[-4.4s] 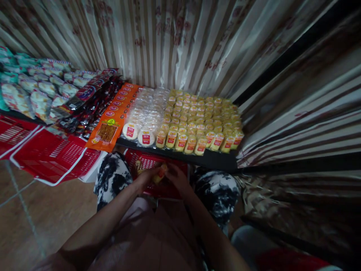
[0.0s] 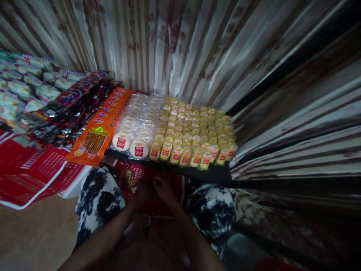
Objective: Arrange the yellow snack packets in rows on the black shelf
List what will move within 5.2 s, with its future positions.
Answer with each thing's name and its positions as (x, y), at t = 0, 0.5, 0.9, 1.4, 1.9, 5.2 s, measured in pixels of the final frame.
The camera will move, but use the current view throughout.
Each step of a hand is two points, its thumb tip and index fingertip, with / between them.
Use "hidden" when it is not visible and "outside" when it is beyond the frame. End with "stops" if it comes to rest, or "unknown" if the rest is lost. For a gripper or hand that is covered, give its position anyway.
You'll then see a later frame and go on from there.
yellow snack packet: hidden (160, 180) (168, 172) (199, 174) (221, 162) (214, 159)
right hand: (156, 181)/(152, 178) (172, 183)/(167, 178) (177, 185)/(175, 176) (203, 185)/(204, 174) (224, 170)/(225, 167) unknown

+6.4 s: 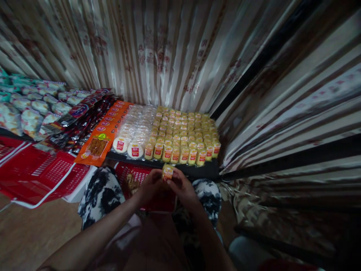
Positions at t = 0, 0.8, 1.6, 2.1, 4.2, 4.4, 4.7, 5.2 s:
yellow snack packet: (168, 173) (215, 158) (211, 158) (210, 155) (210, 159) stops
left hand: (164, 181)/(165, 175) (205, 173)/(212, 164) (200, 172)/(208, 161) (200, 171)/(211, 164) unknown
right hand: (168, 180)/(170, 169) (216, 163)/(221, 155) (213, 160)/(217, 157) (208, 160)/(213, 154) (155, 183)/(150, 181) (151, 183)/(149, 183) (149, 183)/(149, 179) (155, 180)/(153, 177)

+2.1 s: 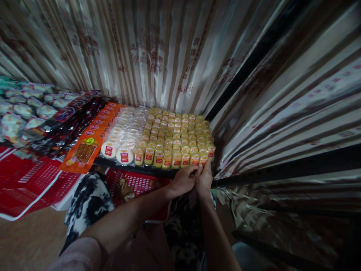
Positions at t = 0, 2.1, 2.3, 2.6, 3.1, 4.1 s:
yellow snack packet: hidden hidden (134, 182) (133, 186) (138, 185) (151, 179)
right hand: (201, 164)/(207, 157) (147, 188)/(142, 186) (142, 190)/(140, 189) (139, 190)/(140, 185) (143, 188)/(142, 185) (158, 186)/(161, 178)

